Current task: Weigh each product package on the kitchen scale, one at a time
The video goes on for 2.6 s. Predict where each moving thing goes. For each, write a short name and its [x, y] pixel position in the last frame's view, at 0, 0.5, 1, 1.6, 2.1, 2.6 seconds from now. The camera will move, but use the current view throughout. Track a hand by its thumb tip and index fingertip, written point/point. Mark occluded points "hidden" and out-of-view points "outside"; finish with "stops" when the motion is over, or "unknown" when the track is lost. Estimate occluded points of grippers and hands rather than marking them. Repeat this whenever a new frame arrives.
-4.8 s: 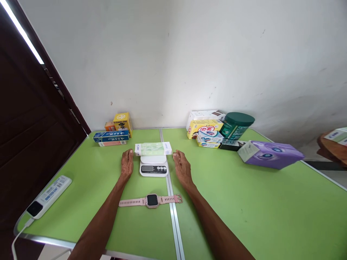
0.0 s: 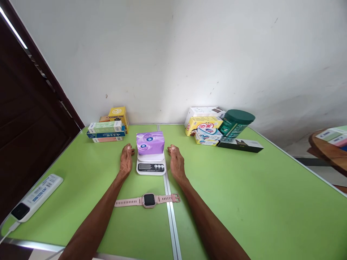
purple tissue pack: [150, 143] [150, 143] [150, 143] [150, 144] [102, 146] [96, 143]
right hand: [173, 147]/[167, 151] [173, 147]/[167, 151] [175, 148]/[170, 145] [160, 149]/[157, 141] unknown

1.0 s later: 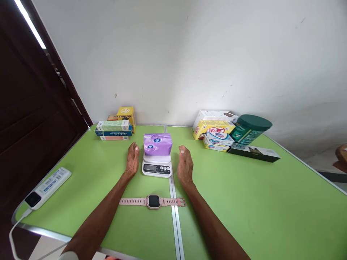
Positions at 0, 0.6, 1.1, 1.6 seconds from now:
purple tissue pack: [158, 144] [157, 145] [109, 143] [103, 140]
right hand: [182, 151]/[177, 147] [168, 150]/[164, 143] unknown

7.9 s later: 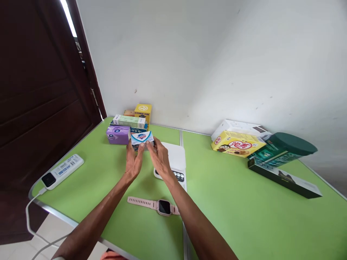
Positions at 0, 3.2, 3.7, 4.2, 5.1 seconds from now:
yellow puff snack box: [238, 144] [233, 146] [178, 146] [174, 146] [174, 146]
left hand: [142, 142]/[138, 136] [226, 159]/[205, 135] [176, 158]/[163, 144] [148, 142]/[148, 142] [143, 140]/[147, 146]
right hand: [147, 141]/[145, 141] [246, 161]/[240, 154] [194, 160]/[191, 153] [203, 160]/[194, 160] [202, 160]/[192, 160]

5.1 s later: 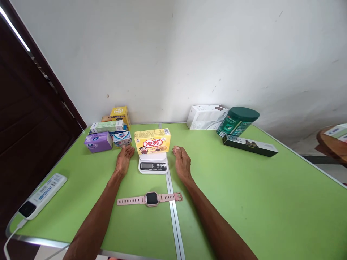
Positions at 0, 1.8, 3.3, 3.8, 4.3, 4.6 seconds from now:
yellow puff snack box: [152, 141] [154, 144] [94, 146] stops
long black and white box: [250, 146] [250, 146] [250, 146] [250, 146] [229, 144] [208, 151]
left hand: [125, 143]/[130, 147] [149, 153]/[137, 142] [106, 151]/[78, 145] [211, 164]/[195, 145] [212, 149]/[196, 141] [205, 151]/[189, 142]
right hand: [178, 147]/[172, 150] [160, 142]/[163, 143] [135, 150]/[135, 140] [287, 146]/[296, 152] [245, 140]/[247, 140] [224, 149]/[227, 148]

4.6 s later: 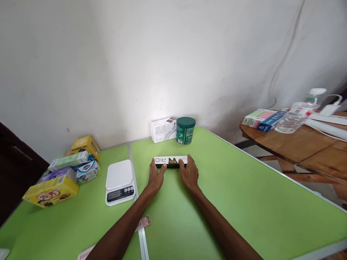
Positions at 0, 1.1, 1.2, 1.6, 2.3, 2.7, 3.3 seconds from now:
long black and white box: [171, 162] [121, 172] [121, 172] [121, 172] [121, 172] [120, 173] [74, 196]
left hand: [165, 163]/[154, 158] [92, 180]/[96, 174] [91, 181]/[96, 175] [88, 182]/[96, 177] [93, 181]/[98, 175] [102, 182]/[104, 174] [51, 205]/[53, 201]

